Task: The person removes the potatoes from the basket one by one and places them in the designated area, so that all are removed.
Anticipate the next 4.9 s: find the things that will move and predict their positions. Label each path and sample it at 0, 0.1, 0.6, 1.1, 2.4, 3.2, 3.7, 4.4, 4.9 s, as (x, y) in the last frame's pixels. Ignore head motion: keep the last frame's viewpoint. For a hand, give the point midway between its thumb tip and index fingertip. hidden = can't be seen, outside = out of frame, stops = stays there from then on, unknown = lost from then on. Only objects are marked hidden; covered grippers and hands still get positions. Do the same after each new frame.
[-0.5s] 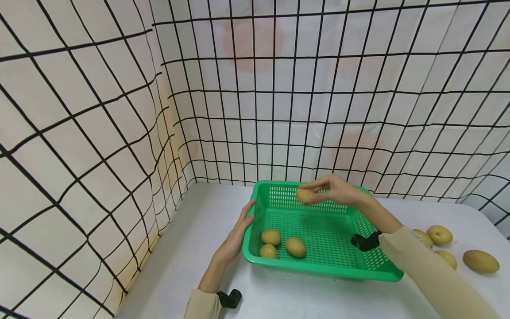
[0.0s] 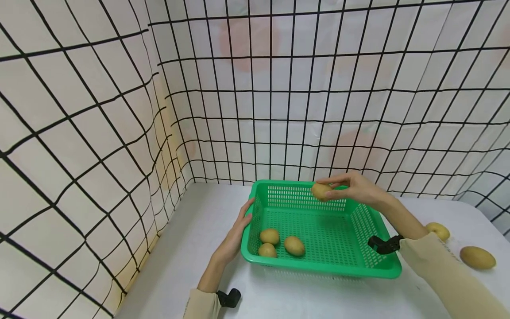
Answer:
yellow-brown potato: (321, 191) (325, 191) (345, 192) (374, 202) (414, 235) (410, 248) stops
right hand: (324, 189) (328, 189) (348, 188) (375, 197) (412, 229) (407, 242) (404, 246) (403, 246) (414, 239)

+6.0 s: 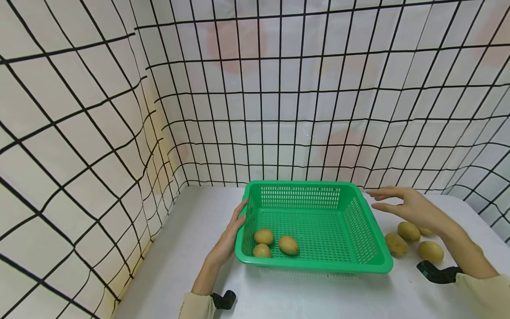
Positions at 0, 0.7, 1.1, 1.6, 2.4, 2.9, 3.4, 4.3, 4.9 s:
right hand: (373, 199) (338, 192) (319, 196) (307, 201) (294, 214) (292, 220) (292, 227) (289, 235) (289, 238)

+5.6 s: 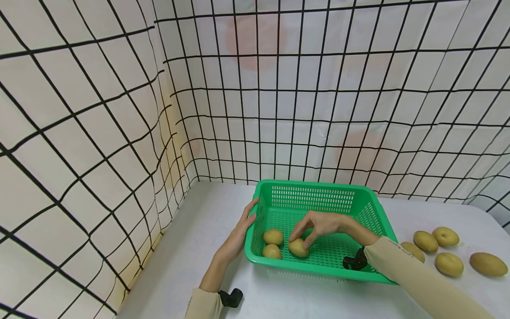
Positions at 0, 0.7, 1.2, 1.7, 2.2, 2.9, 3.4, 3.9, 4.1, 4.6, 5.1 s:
oval yellow potato: (299, 248) (298, 248) (298, 248) (298, 248) (298, 246) (296, 237) (297, 231) (304, 225) (309, 223) (319, 219) (334, 217)
right hand: (300, 244) (299, 245) (299, 246) (299, 246) (300, 244) (299, 235) (301, 229) (309, 223) (313, 221) (324, 218) (338, 215)

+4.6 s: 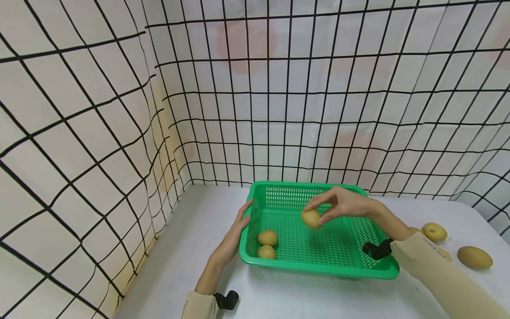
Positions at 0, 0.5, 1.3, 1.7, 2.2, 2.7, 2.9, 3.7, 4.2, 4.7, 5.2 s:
oval yellow potato: (312, 218) (326, 216) (351, 215) (369, 216) (395, 223) (421, 235) (430, 240) (463, 270) (470, 281) stops
right hand: (316, 217) (330, 214) (356, 212) (372, 212) (398, 218) (423, 229) (434, 234) (465, 263) (470, 271) stops

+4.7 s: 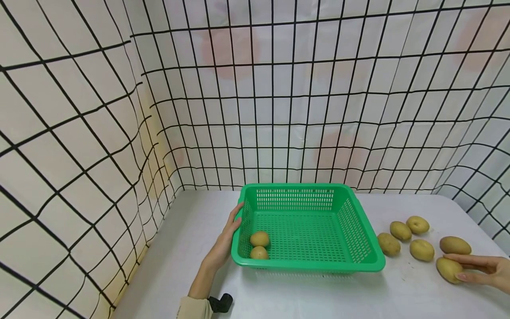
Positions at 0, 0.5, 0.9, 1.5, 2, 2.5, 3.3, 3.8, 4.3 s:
right hand: (450, 261) (452, 259) (453, 239) (414, 221) (390, 203) (365, 192) (330, 191) (308, 199) (293, 204)

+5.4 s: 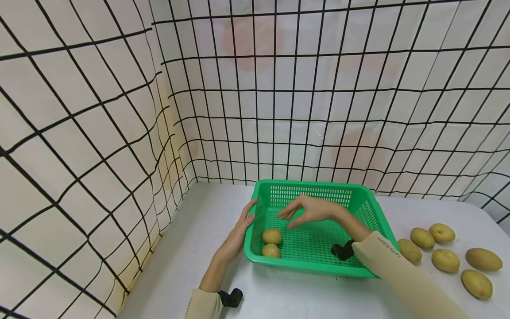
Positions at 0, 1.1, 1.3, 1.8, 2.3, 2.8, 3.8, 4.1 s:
small yellow potato: (272, 237) (272, 237) (271, 236) (271, 237) (272, 236) (273, 235) (276, 225) (280, 220)
right hand: (286, 222) (277, 230) (276, 231) (274, 234) (273, 235) (274, 233) (279, 223) (282, 219)

